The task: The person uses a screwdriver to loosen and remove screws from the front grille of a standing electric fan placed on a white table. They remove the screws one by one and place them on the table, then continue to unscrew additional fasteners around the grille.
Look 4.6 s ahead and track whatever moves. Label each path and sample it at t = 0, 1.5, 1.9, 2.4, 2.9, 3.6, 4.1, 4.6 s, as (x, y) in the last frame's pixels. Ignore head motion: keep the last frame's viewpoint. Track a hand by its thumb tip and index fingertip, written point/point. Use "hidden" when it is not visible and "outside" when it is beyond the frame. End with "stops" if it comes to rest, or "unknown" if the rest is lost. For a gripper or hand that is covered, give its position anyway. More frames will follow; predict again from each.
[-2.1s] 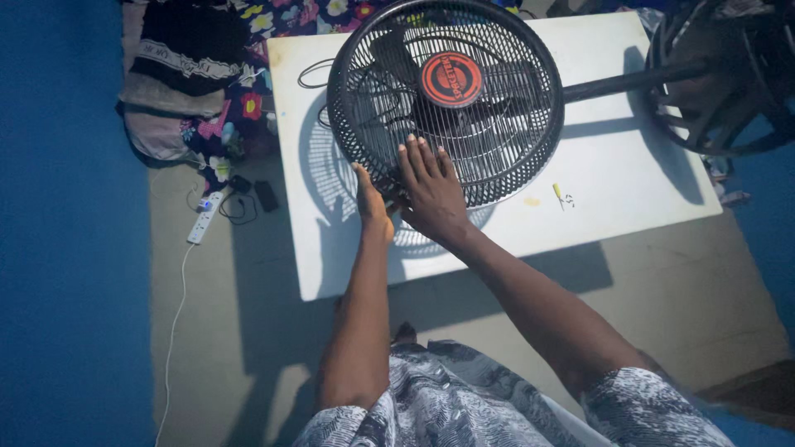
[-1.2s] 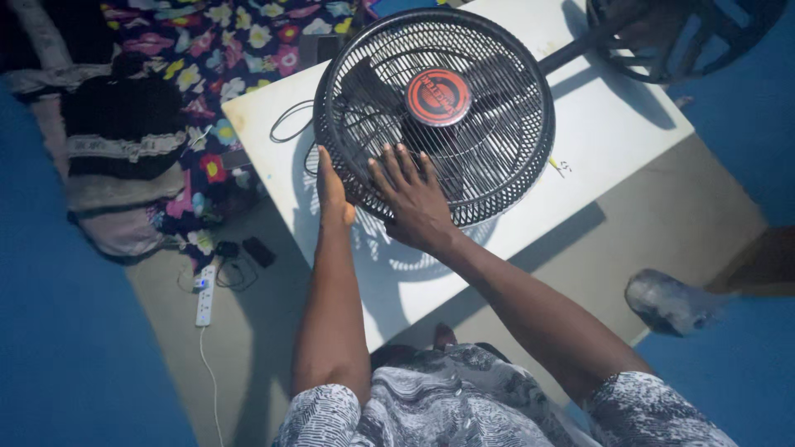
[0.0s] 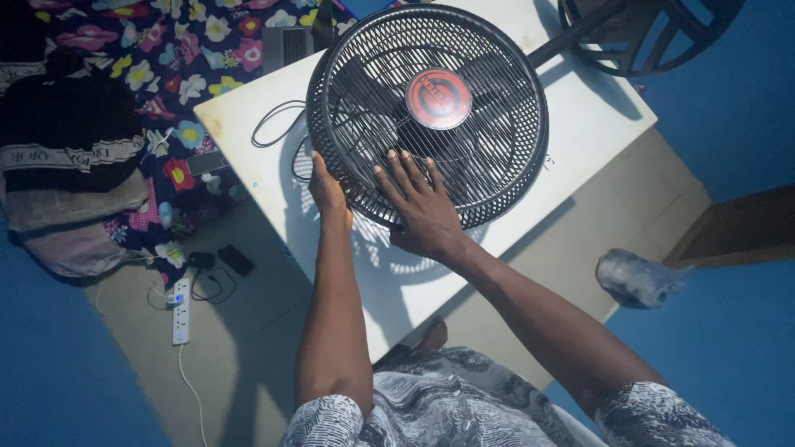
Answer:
left hand: (312, 155)/(327, 153) (309, 130)/(306, 122) (344, 113)/(311, 118) (339, 112)/(311, 119) (335, 107)/(315, 122) (311, 119)/(312, 125) (307, 97)/(303, 109) (334, 63)/(304, 93)
right hand: (394, 236)/(379, 167) (397, 237)/(383, 170) (395, 238)/(383, 171) (396, 238)/(384, 169) (397, 240)/(386, 172) (376, 218)/(378, 162) (347, 183)/(351, 132) (329, 166)/(333, 99)

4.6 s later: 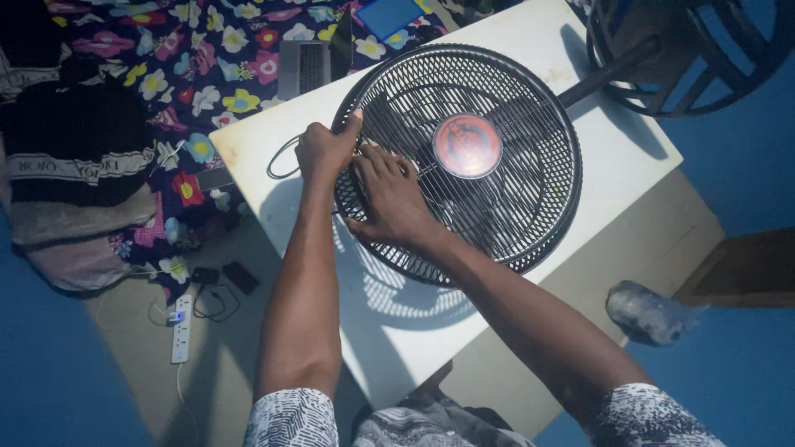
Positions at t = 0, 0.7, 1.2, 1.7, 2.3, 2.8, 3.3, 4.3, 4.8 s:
black standing electric fan: (457, 163) (455, 163) (456, 169) (454, 173) (453, 173) (449, 182) (433, 186) (418, 204) (420, 204)
left hand: (362, 114)/(329, 140) (360, 114)/(287, 109) (347, 138)/(324, 146) (360, 158)/(335, 162) (355, 173)/(348, 174) (345, 174)/(285, 171) (403, 195)/(375, 156) (494, 212)/(464, 169) (499, 208)/(469, 166)
right hand: (350, 224)/(360, 156) (349, 223)/(361, 157) (356, 217)/(372, 162) (386, 233)/(402, 184) (390, 232)/(406, 185) (392, 232)/(410, 181) (449, 199)/(468, 159) (514, 157)/(492, 161) (510, 149)/(505, 150)

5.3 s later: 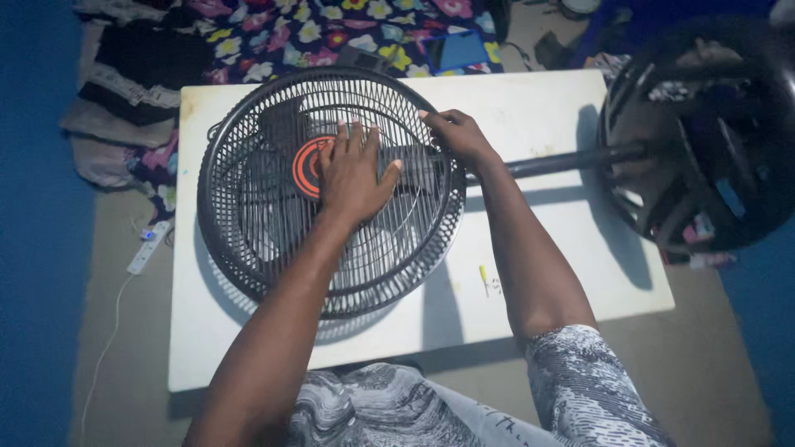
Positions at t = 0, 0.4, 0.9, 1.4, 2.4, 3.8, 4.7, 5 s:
black standing electric fan: (333, 190) (320, 209) (321, 209) (343, 204) (337, 188) (341, 147) (345, 159) (345, 165)
left hand: (398, 165)/(372, 125) (409, 158)/(384, 117) (409, 159)/(383, 118) (384, 154)/(317, 125) (361, 176)/(325, 141) (354, 223)/(352, 186) (306, 252)/(310, 275) (327, 244)/(346, 264)
right hand: (422, 116)/(433, 126) (396, 113)/(391, 127) (395, 115)/(392, 122) (374, 90)/(377, 101) (398, 127)/(410, 106) (444, 208)/(447, 187) (414, 246)/(421, 251) (387, 246)/(388, 261)

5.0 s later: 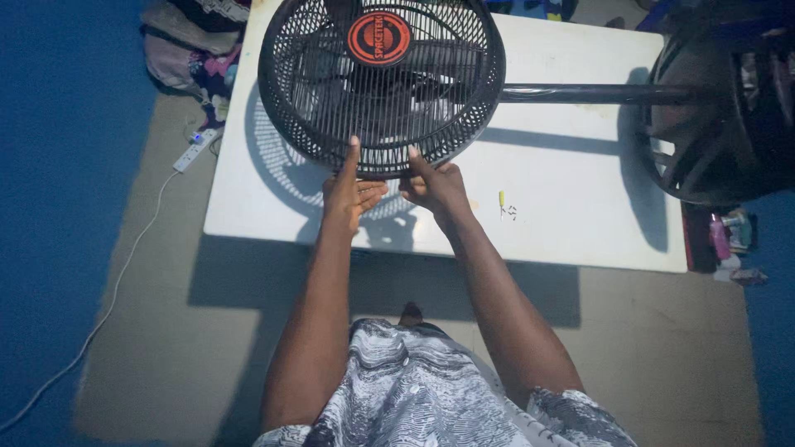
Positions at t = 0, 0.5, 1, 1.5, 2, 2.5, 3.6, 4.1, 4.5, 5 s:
black standing electric fan: (380, 68) (362, 72) (354, 73) stops
small metal screw: hidden hidden hidden hidden hidden (500, 218) (497, 193) (458, 180) (445, 184) (457, 179)
left hand: (354, 141)/(367, 169) (343, 143)/(354, 168) (371, 183)/(368, 186) (443, 201)/(441, 200) (468, 216)/(468, 211) (459, 221)/(460, 217) (500, 191)/(499, 183) (452, 177)/(452, 178) stops
right hand: (411, 154)/(410, 170) (400, 170)/(410, 175) (404, 182)/(410, 186) (478, 216)/(482, 214) (503, 223)/(507, 222) (500, 218)/(507, 221) (503, 193)/(498, 198) (468, 183)/(461, 185) (449, 178)/(451, 180) (459, 179)/(459, 185)

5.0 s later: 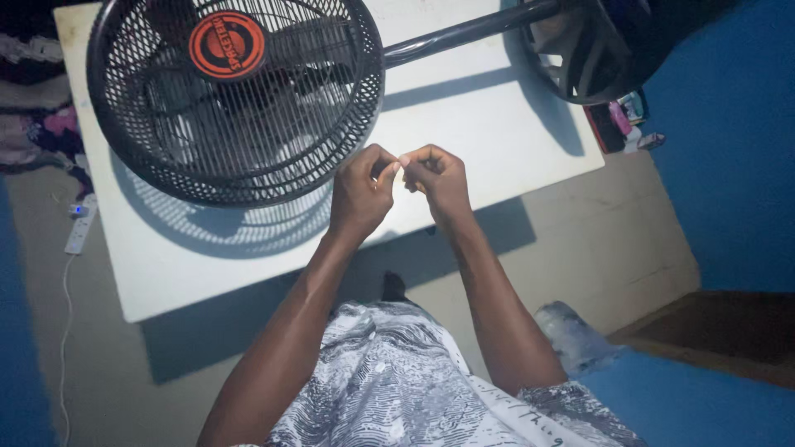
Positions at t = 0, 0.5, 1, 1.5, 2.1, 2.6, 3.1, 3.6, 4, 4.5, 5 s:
small yellow-handled screwdriver: (422, 164) (422, 164) (420, 162) (424, 152) (435, 117) (405, 149) (382, 167) (388, 166) (363, 168) hidden hidden
small metal screw: (401, 161) (407, 144) (412, 150) (419, 147) (401, 147) (360, 153) (344, 170) (346, 162) (319, 166) (307, 170) (310, 171)
left hand: (397, 166)/(391, 167) (405, 146)/(401, 145) (412, 153)/(407, 152) (419, 150)/(414, 150) (399, 150)/(397, 149) (356, 156)/(357, 158) (341, 165)/(347, 173) (325, 189)/(334, 196) (313, 179)/(327, 184) stops
right hand: (404, 159)/(405, 164) (438, 143)/(439, 144) (421, 159)/(434, 161) (427, 150)/(435, 154) (443, 116)/(435, 108) (382, 153)/(376, 145) (344, 171)/(346, 168) (351, 163)/(354, 163) (324, 166)/(326, 162) (320, 174)/(310, 165) (324, 178)/(312, 171)

